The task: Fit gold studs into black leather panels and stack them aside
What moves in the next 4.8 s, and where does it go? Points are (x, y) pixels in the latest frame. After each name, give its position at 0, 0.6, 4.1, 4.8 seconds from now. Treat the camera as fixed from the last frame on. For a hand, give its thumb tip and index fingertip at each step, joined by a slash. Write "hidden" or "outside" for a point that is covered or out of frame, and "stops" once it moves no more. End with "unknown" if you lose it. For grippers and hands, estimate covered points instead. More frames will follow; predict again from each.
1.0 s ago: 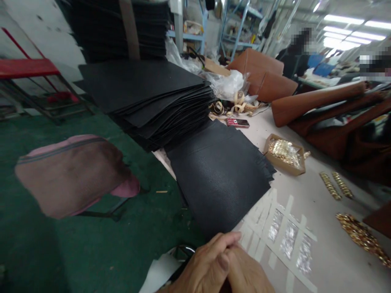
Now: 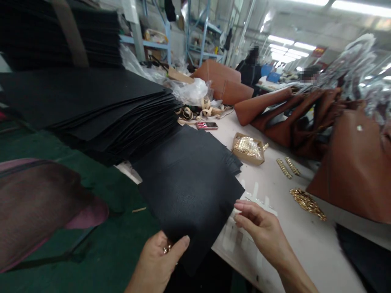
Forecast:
black leather panel: (211, 209) (247, 259) (260, 233) (264, 229)
gold stud: hidden hidden (311, 208) (267, 239)
right hand: (237, 214)/(234, 207) (249, 240)/(246, 243) (316, 215)/(313, 217) (271, 241)/(266, 244)

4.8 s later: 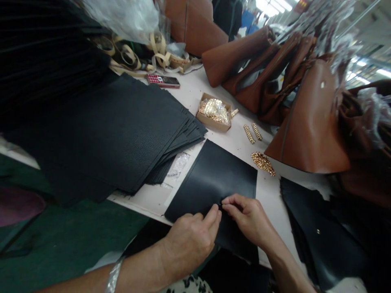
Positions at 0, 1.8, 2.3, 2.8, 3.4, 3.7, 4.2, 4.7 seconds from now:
black leather panel: (220, 195) (215, 196) (307, 230) (316, 230) stops
black leather panel: (107, 134) (107, 134) (107, 134) (107, 134) (107, 134) (107, 134) (107, 134) (140, 168)
gold stud: (222, 203) (214, 205) (298, 228) (319, 230) stops
right hand: (225, 205)/(220, 208) (256, 191)/(258, 178) (382, 258)/(370, 234) (331, 261)/(328, 248) (189, 258)/(176, 270) (176, 218)/(182, 218) (177, 193)/(182, 183) (212, 191)/(212, 190)

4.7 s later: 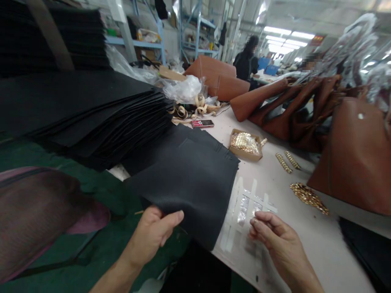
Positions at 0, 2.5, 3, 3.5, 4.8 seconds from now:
black leather panel: (186, 191) hidden hidden hidden (261, 224)
gold stud: hidden hidden hidden (309, 207) (265, 245)

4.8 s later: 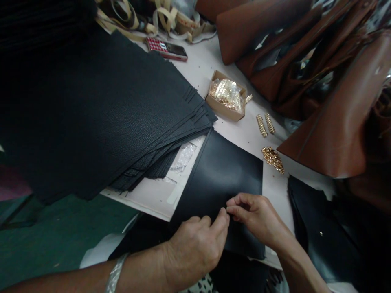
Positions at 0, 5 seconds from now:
black leather panel: (226, 189) (356, 223)
right hand: (229, 207)/(227, 212) (190, 170)/(179, 168)

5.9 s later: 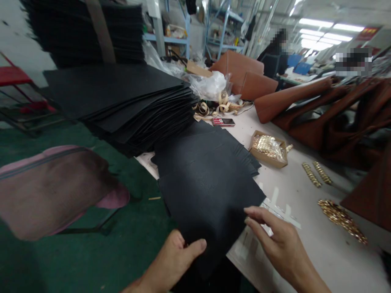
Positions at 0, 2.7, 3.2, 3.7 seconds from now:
black leather panel: (211, 199) hidden hidden (276, 237)
right hand: (249, 221)/(244, 215) (338, 242)/(327, 228) (338, 220)/(329, 215) (341, 227)/(334, 226)

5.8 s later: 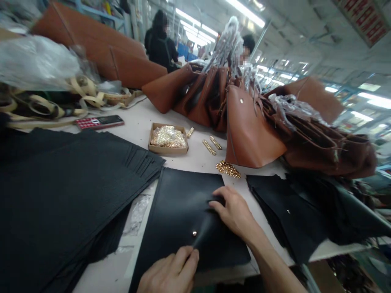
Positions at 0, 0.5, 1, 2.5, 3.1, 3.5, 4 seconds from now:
black leather panel: (189, 220) (309, 268) (245, 253) stops
black leather panel: (61, 199) (61, 199) (61, 199) (61, 199) (17, 251) outside (172, 281)
gold stud: (194, 234) (246, 238) (290, 215) hidden hidden hidden hidden
gold stud: hidden hidden hidden hidden (121, 250) (160, 249) (172, 246)
handful of gold studs: hidden hidden (199, 290) hidden outside outside hidden
right hand: (213, 203)/(213, 197) (287, 232)/(275, 208) (312, 238)/(315, 227) outside (112, 256)/(126, 243) (156, 248)/(162, 244) (177, 251)/(172, 254)

